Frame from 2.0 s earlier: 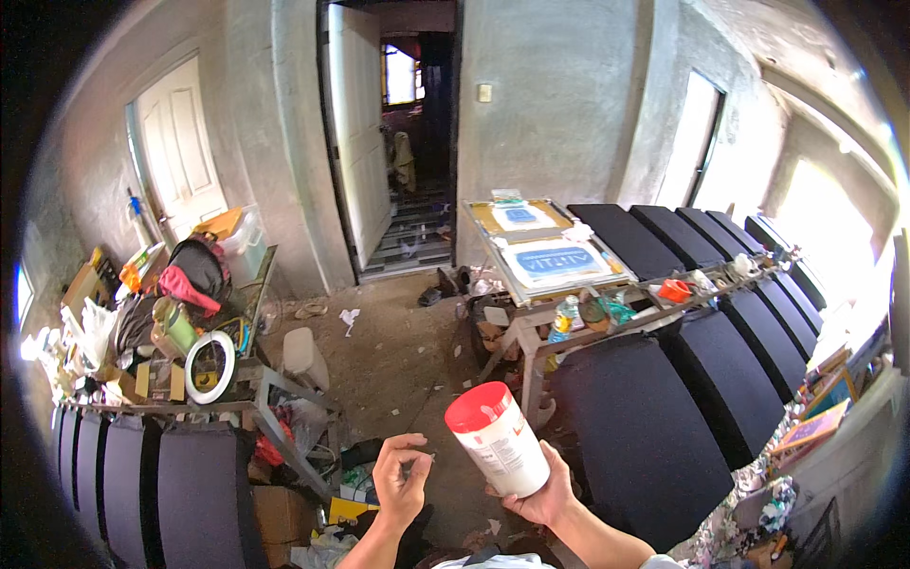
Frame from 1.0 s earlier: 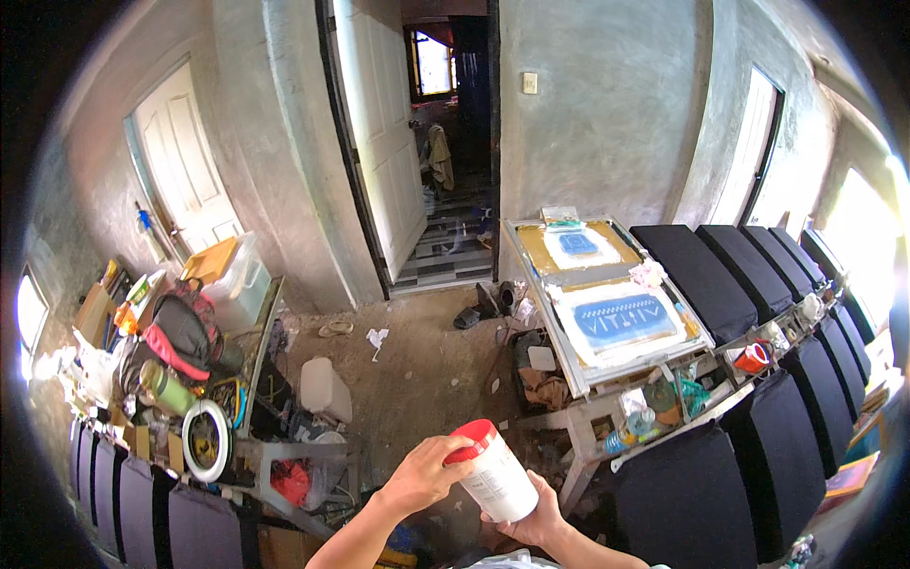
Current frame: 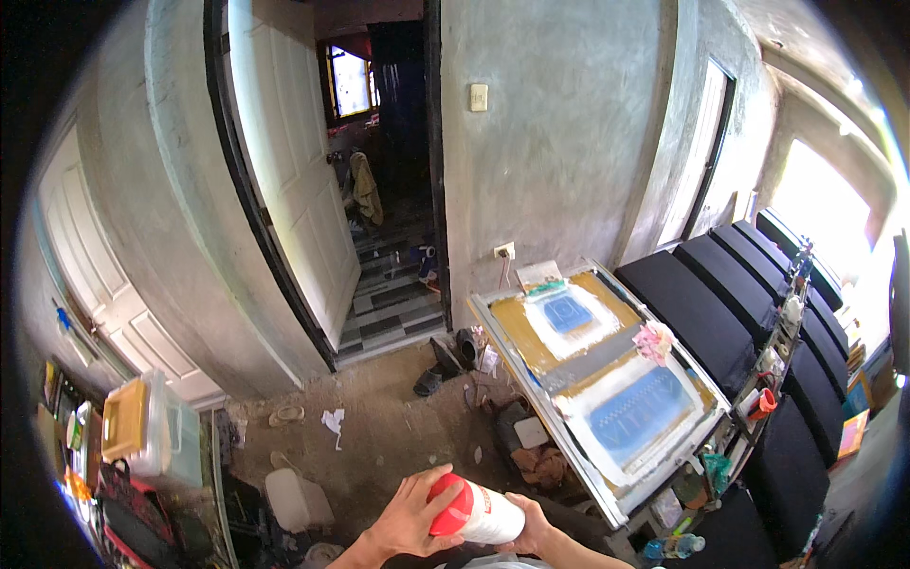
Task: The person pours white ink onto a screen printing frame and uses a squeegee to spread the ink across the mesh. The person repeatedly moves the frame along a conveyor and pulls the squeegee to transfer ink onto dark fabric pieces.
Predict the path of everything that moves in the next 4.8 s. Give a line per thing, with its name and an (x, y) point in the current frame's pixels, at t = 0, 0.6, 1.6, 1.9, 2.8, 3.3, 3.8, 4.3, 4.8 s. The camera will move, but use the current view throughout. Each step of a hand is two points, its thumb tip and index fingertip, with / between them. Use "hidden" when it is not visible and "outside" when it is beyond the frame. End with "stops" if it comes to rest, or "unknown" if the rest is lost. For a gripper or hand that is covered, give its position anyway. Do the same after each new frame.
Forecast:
white plastic ink jar: (485, 515) (429, 397) (496, 305) (535, 295) (498, 292) (593, 312) (610, 343) (616, 329) (614, 328)
red jar lid: (449, 505) (382, 395) (454, 298) (447, 257) (500, 255) (497, 251) (474, 263) (484, 267) (487, 271)
left hand: (466, 541)/(460, 485) (382, 369)/(392, 378) (458, 279)/(460, 297) (437, 234)/(464, 252) (484, 237)/(511, 250) (483, 235)/(504, 244) (460, 248)/(479, 261) (468, 250)/(490, 264) (470, 255)/(492, 268)
right hand: (507, 493)/(475, 502) (440, 415)/(458, 372) (513, 316)/(525, 296) (564, 301)/(559, 288) (527, 293)/(515, 292) (611, 301)/(627, 321) (622, 332)/(640, 357) (628, 317)/(651, 337) (625, 316)/(647, 337)

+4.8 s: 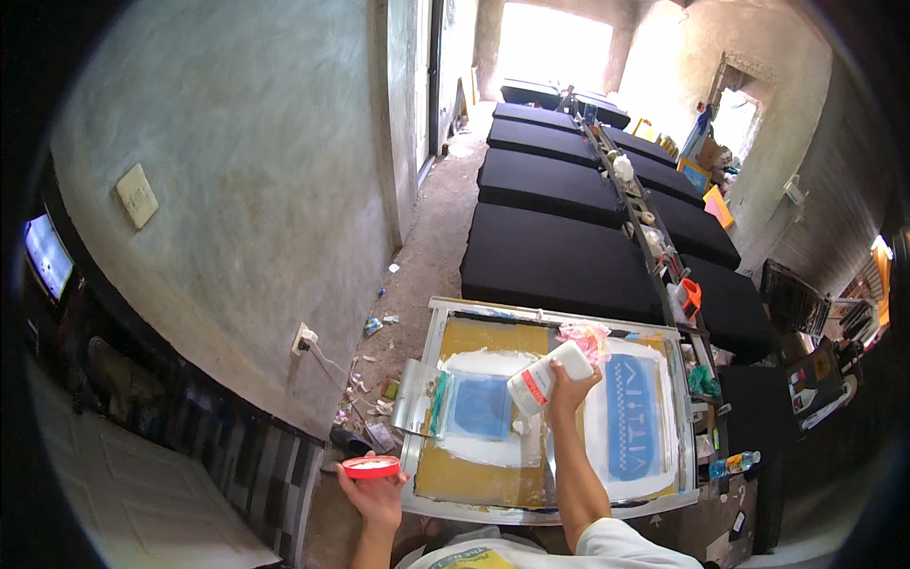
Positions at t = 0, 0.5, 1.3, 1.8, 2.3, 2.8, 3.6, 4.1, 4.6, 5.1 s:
white plastic ink jar: (549, 378) (547, 379) (603, 351) (550, 374) (552, 376) (545, 369) (561, 360) (558, 368) (555, 358) (547, 365)
red jar lid: (371, 467) (371, 466) (366, 469) (366, 470) (367, 473) (367, 476) (371, 479) (372, 484) stops
left hand: (332, 468)/(370, 454) (333, 464)/(370, 451) (329, 469)/(367, 457) (330, 469)/(368, 457) (331, 471)/(367, 461) (330, 474)/(367, 464) (335, 478)/(372, 467) (334, 483)/(373, 471) stops
right hand: (554, 359)/(590, 358) (551, 357)/(588, 351) (624, 343)/(650, 345) (559, 353)/(590, 354) (562, 355)/(589, 358) (549, 352)/(584, 350) (566, 344)/(603, 338) (579, 350)/(596, 347) (566, 340)/(595, 340) (552, 352)/(588, 342)

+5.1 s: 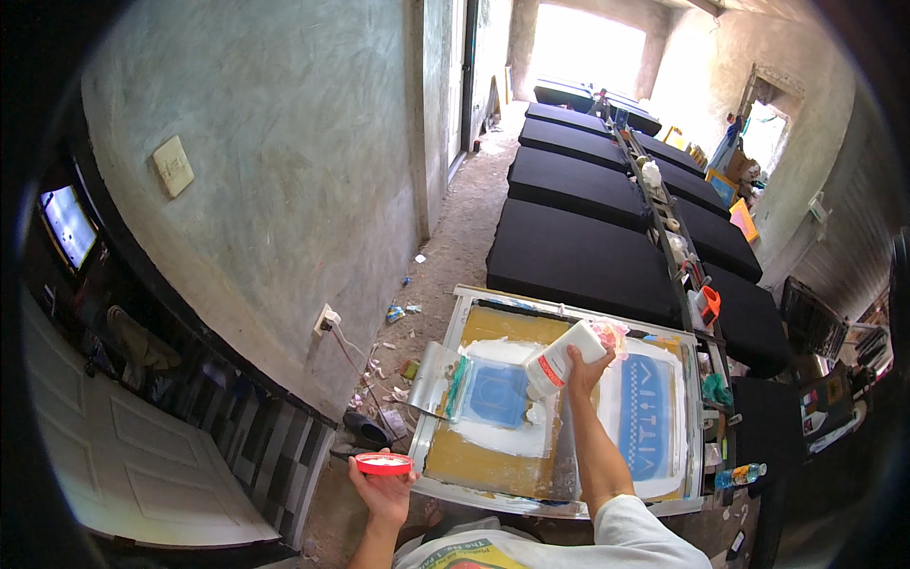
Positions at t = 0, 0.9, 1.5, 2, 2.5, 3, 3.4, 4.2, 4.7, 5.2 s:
white plastic ink jar: (564, 358) (573, 366) (602, 362) (534, 420) (513, 499) (535, 504) (617, 548) outside outside (747, 563)
red jar lid: (384, 464) (389, 463) (389, 477) (455, 457) (457, 521) (470, 499) (563, 526) outside outside (740, 540)
left hand: (346, 459)/(385, 450) (352, 457)/(392, 452) (355, 469)/(389, 464) (434, 443)/(461, 435) (451, 490)/(479, 495) (474, 475)/(499, 477) (582, 507)/(594, 507) (702, 559)/outside (726, 557)/(714, 567) (742, 555)/(743, 533)
right hand: (570, 346)/(606, 339) (579, 356)/(612, 354) (630, 347)/(634, 339) (569, 399)/(562, 387) (531, 499)/(565, 485) (555, 532)/(595, 499) outside/(671, 537) outside outside outside/(758, 568)

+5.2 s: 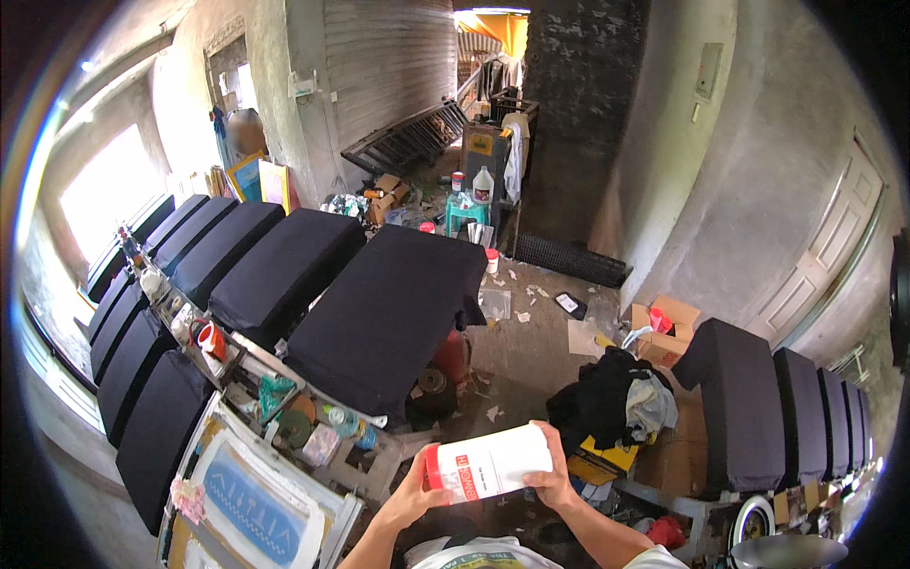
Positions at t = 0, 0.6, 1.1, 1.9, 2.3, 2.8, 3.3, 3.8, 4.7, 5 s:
white plastic ink jar: (493, 462) (513, 328) (548, 237) (542, 190) (508, 152) (490, 146) (469, 153) (450, 166) (457, 169) (457, 169)
red jar lid: (434, 475) (457, 372) (504, 279) (514, 220) (485, 182) (483, 167) (461, 172) (454, 179) (452, 176) hidden
left hand: (452, 490)/(441, 449) (470, 388)/(459, 366) (515, 290)/(499, 286) (518, 228)/(510, 231) (493, 189)/(475, 190) (493, 179)/(472, 177) (470, 163)/(457, 170) (469, 169)/(460, 175) (474, 178)/(468, 186) (503, 201)/(499, 210)
right hand: (521, 481)/(533, 424) (530, 372)/(532, 338) (557, 285)/(553, 271) (550, 227)/(550, 227) (516, 191)/(515, 180) (492, 187)/(478, 173) (465, 183)/(455, 175) (452, 189)/(455, 181) (455, 209)/(453, 208) (490, 246)/(481, 251)

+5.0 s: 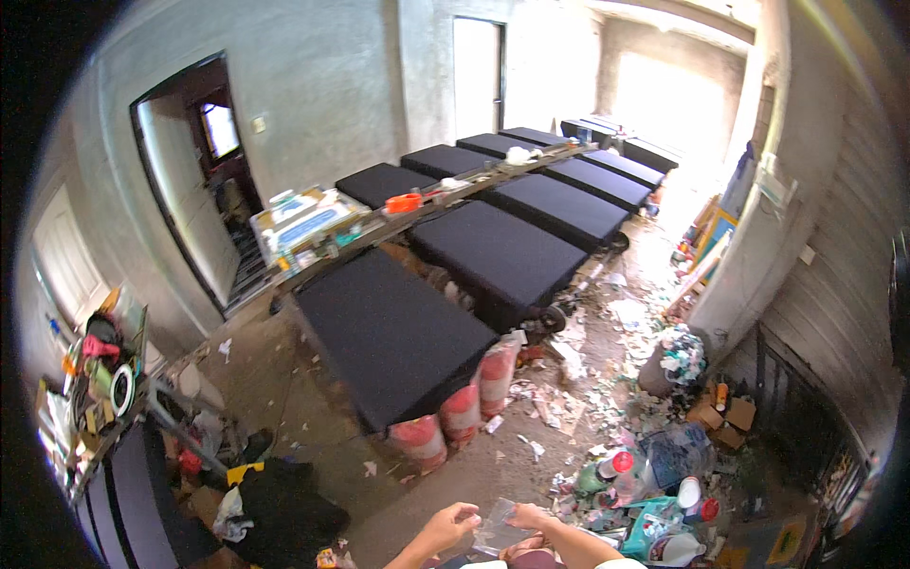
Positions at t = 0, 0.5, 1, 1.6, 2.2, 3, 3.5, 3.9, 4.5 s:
left hand: (478, 519)/(475, 512) (352, 519)/(356, 518) (377, 487)/(378, 481) (311, 455)/(316, 458) (227, 391)/(232, 393) (212, 310)/(215, 313) (204, 297)/(207, 298) (198, 277)/(198, 280) (228, 233)/(230, 235)
right hand: (504, 521)/(512, 512) (404, 533)/(411, 521) (412, 482)/(419, 478) (333, 435)/(333, 434) (249, 379)/(253, 378) (230, 290)/(232, 290) (232, 268)/(235, 269) (222, 256)/(225, 257) (237, 239)/(240, 242)

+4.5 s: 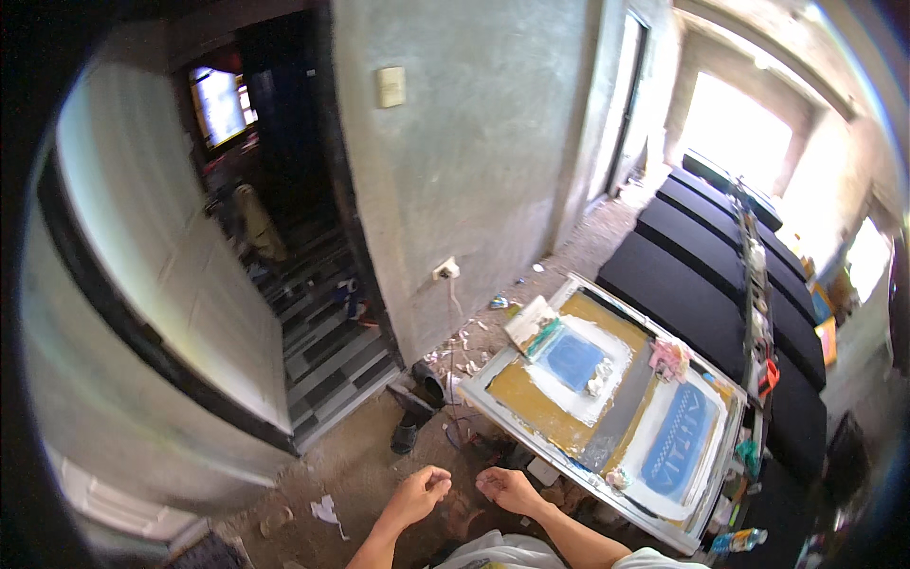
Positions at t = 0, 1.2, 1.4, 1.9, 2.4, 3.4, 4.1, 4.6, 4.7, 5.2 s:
screen printing frame: (619, 413) (619, 406) (617, 405) (614, 411) (625, 413) outside outside outside outside hidden
left hand: (447, 483)/(447, 479) (581, 301)/(579, 300) (602, 302)/(603, 300) (609, 301)/(598, 306) (583, 284)/(573, 291) (606, 472)/(626, 466) (699, 522)/(697, 511) (706, 554)/(687, 552) (720, 562)/(701, 560) outside
right hand: (478, 485)/(480, 483) (508, 445)/(496, 465) (511, 440)/(501, 456) (492, 431)/(507, 455) (489, 477)/(511, 493) outside outside outside unknown

